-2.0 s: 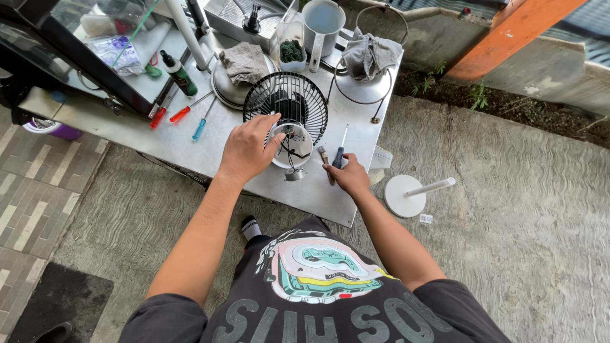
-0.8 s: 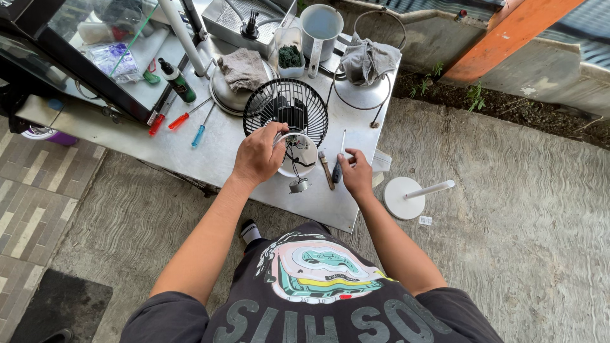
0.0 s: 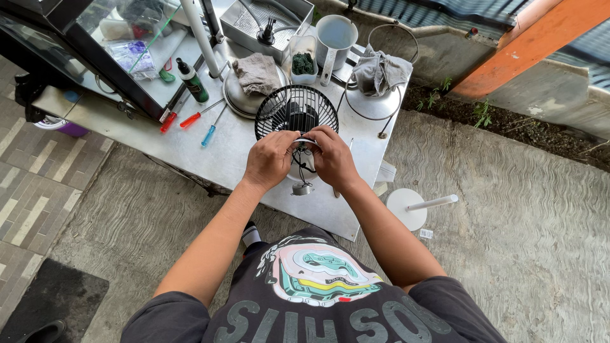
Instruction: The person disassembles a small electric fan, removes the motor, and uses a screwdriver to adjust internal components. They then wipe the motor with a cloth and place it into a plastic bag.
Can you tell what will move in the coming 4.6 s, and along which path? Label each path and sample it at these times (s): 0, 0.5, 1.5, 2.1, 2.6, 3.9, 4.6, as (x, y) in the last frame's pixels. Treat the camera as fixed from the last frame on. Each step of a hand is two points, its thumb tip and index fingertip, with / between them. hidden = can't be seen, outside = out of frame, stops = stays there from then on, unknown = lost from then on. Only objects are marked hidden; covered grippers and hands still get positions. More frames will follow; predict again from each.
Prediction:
small black fan with white motor housing: (297, 129) (298, 130) (293, 135) (293, 134) (292, 133) (323, 147) (323, 147)
long red-handled screwdriver: (173, 116) (173, 116) (173, 116) (173, 116) (173, 116) (180, 119) (206, 121)
dark blue-handled screwdriver: (351, 144) (351, 144) (351, 144) (343, 162) (337, 172) hidden hidden
left hand: (296, 142)/(297, 134) (293, 144)/(296, 135) (285, 167)/(285, 150) (276, 152)/(287, 138) (272, 154)/(278, 133) (181, 136)/(177, 135) (211, 151)/(203, 150)
right hand: (312, 146)/(306, 137) (313, 147)/(306, 136) (304, 168)/(306, 148) (335, 171)/(350, 165) (338, 152)/(342, 146) (202, 152)/(202, 147) (213, 126)/(212, 113)

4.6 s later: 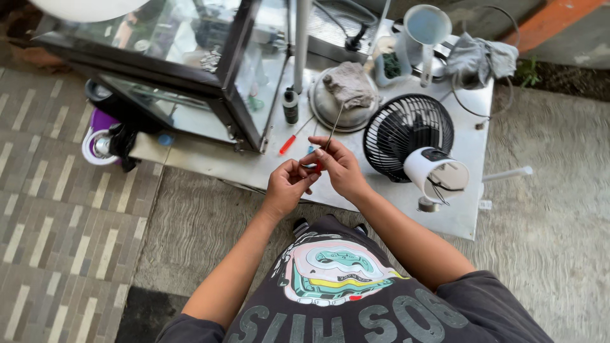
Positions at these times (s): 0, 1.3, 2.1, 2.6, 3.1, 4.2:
small black fan with white motor housing: (416, 149) (407, 136) (402, 140) stops
long red-handled screwdriver: (325, 151) (495, 162) (505, 162) (502, 156) (495, 151) (488, 162)
left hand: (315, 176)/(305, 176) (421, 160)/(435, 151) (418, 159)/(431, 149) (418, 159)/(429, 151) (424, 161)/(436, 152) (419, 162)/(431, 147)
right hand: (317, 151)/(310, 137) (478, 175)/(461, 160) (474, 171)/(463, 159) (482, 162)/(462, 156) (482, 139)/(459, 145) (468, 169)/(451, 158)

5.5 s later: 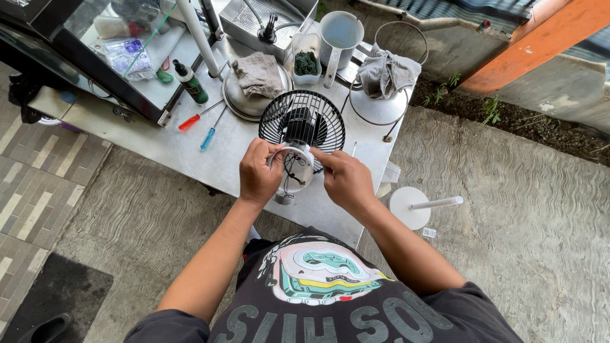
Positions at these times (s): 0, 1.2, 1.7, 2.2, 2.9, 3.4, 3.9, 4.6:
long red-handled screwdriver: (310, 150) (329, 144) (356, 158) (342, 147) (310, 146) (314, 157) (318, 147) (315, 134)
left hand: (285, 148)/(279, 151) (291, 143)/(297, 137) (298, 140)/(300, 137) (311, 143)/(310, 136) (288, 138)/(291, 135) (290, 141)/(291, 135) (291, 149)/(287, 135) (290, 178)/(268, 159)
right hand: (327, 167)/(310, 149) (353, 158)/(334, 145) (360, 165)/(356, 159) (333, 152)/(333, 139) (299, 142)/(301, 135) (307, 150)/(303, 137) (312, 149)/(306, 134) (300, 135)/(306, 134)

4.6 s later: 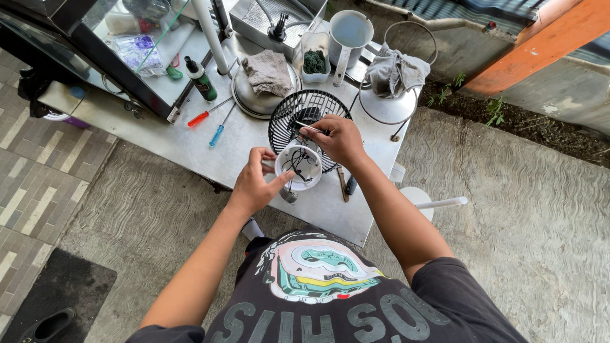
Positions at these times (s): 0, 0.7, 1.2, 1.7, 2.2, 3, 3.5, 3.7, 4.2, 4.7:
long red-handled screwdriver: (319, 131) (319, 131) (322, 135) (328, 140) (312, 137) (322, 134) (320, 137) (320, 136) (324, 135) (326, 145)
left hand: (293, 175)/(271, 155) (288, 193)/(279, 190) (299, 181)/(290, 152) (289, 169)/(278, 155) (271, 151)/(273, 144) (285, 164)/(279, 151) (321, 189)/(306, 166) (314, 202)/(309, 169) (308, 184)/(310, 170) (310, 192)/(311, 176)
right hand: (303, 132)/(310, 132) (309, 136)/(308, 123) (309, 134)/(311, 125) (315, 133)/(318, 128) (300, 135)/(304, 128) (313, 136)/(316, 133) (312, 140)/(314, 136) (313, 139)/(315, 135) (318, 136)/(317, 130) (315, 140)/(313, 131)

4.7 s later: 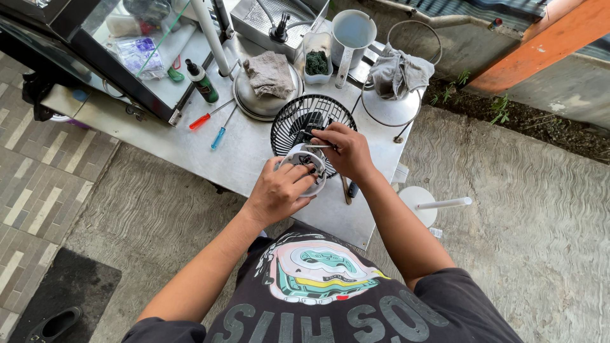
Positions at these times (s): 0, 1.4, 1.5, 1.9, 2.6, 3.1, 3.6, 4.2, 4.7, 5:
small black fan with white motor housing: (310, 141) (312, 140) (312, 140) (312, 140) (310, 142) (311, 144) (312, 142) (312, 146) (313, 147) (314, 154)
long red-handled screwdriver: (327, 147) (337, 134) (335, 137) (348, 144) (333, 144) (344, 153) (333, 146) (346, 145) (351, 137) (363, 138)
left hand: (311, 195)/(312, 179) (301, 185)/(300, 189) (301, 185)/(299, 190) (300, 185)/(299, 190) (295, 185)/(296, 191) (288, 182)/(293, 187) (292, 184)/(295, 190) (291, 181)/(296, 188) (298, 177)/(303, 180) (291, 172)/(299, 176)
right hand: (316, 142)/(314, 133) (330, 146)/(330, 144) (329, 147)/(331, 144) (336, 163)/(336, 144) (331, 148)/(330, 133) (351, 152)/(336, 132) (320, 148)/(323, 130) (339, 145)/(331, 122) (344, 138)/(328, 121) (356, 129)/(339, 112)

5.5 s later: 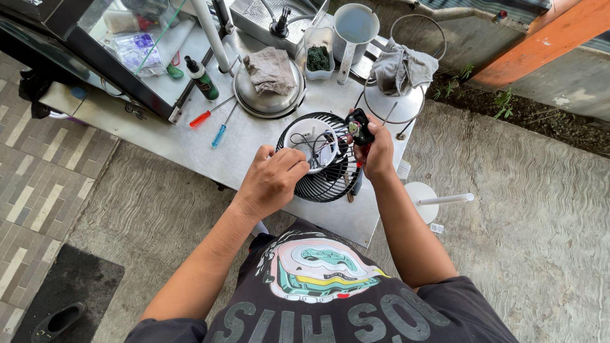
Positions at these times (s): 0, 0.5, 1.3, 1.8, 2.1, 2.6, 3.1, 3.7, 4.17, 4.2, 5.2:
small black fan with white motor housing: (317, 154) (319, 156) (306, 152) (293, 143) (293, 140) (309, 132) (328, 128) (336, 135) (348, 147) stops
long red-handled screwdriver: (365, 149) (367, 147) (361, 161) (338, 165) (339, 165) (359, 182) (372, 194) (378, 203) (347, 222) (345, 222) (330, 213)
left hand: (294, 169)/(306, 169) (302, 166)/(296, 162) (283, 152)/(285, 144) (304, 180)/(258, 115) (296, 176)/(267, 122) (303, 160)/(311, 125) (323, 133)/(342, 117) (338, 158)/(352, 128) (325, 173)/(334, 156) (324, 176)/(332, 160) (303, 185)/(305, 187)
right hand: (373, 125)/(352, 110) (376, 125)/(352, 112) (372, 138)/(352, 128) (352, 142)/(329, 131) (352, 144)/(330, 135) (365, 158)/(350, 158) (361, 182)/(357, 173) (365, 192)/(395, 168) (342, 206)/(352, 183) (340, 206)/(350, 184) (329, 210)/(328, 192)

